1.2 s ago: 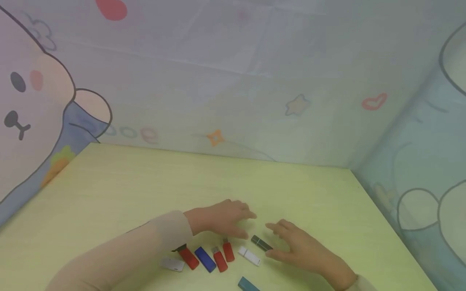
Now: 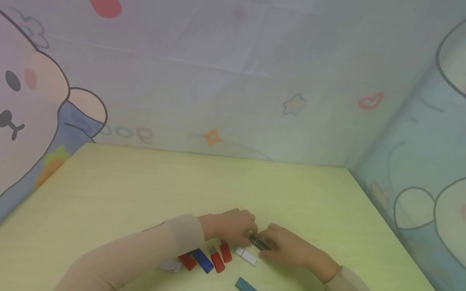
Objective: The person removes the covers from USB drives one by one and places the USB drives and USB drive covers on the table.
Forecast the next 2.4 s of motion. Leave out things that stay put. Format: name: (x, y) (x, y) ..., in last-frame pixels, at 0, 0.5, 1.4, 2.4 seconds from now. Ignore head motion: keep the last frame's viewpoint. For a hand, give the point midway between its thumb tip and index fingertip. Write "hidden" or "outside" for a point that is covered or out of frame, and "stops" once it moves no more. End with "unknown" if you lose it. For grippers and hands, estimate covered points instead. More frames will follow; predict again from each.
black USB drive: (262, 246) (262, 244) (259, 235) (241, 234)
black USB drive cover: (253, 238) (254, 239) (249, 231) (231, 231)
left hand: (249, 234) (249, 234) (242, 230) (228, 230)
right hand: (255, 240) (255, 238) (250, 231) (232, 231)

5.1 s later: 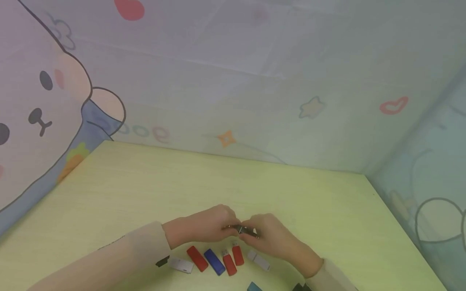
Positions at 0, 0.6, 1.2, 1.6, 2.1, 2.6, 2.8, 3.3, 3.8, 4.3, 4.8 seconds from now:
black USB drive: (248, 231) (249, 235) (247, 224) (244, 201) (238, 177) (228, 168) (227, 167) (220, 171) (213, 173) (212, 175) (211, 177)
black USB drive cover: (238, 228) (235, 230) (230, 217) (220, 198) (209, 182) (202, 174) (202, 173) (201, 174) (201, 176) stops
left hand: (237, 228) (235, 229) (228, 218) (219, 201) (209, 185) (204, 177) (202, 176) (198, 176) (197, 178) stops
right hand: (237, 229) (237, 232) (236, 218) (235, 201) (230, 177) (224, 168) (223, 167) (217, 172) (212, 177) stops

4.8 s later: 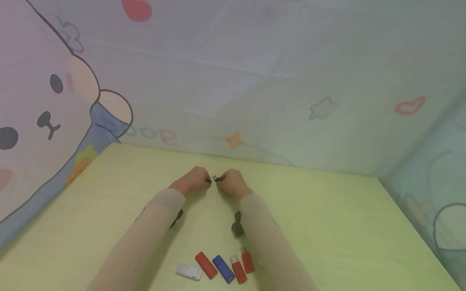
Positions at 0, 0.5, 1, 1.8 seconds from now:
left hand: (206, 183) (206, 182) (211, 174) (237, 191)
right hand: (220, 184) (222, 182) (228, 171) (254, 195)

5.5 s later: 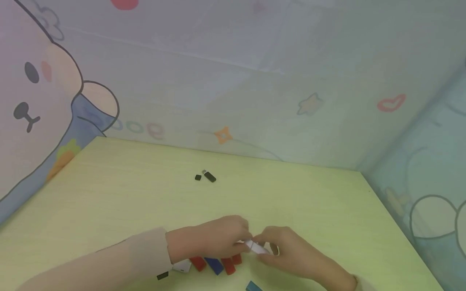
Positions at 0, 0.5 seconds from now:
right hand: (249, 244) (239, 248)

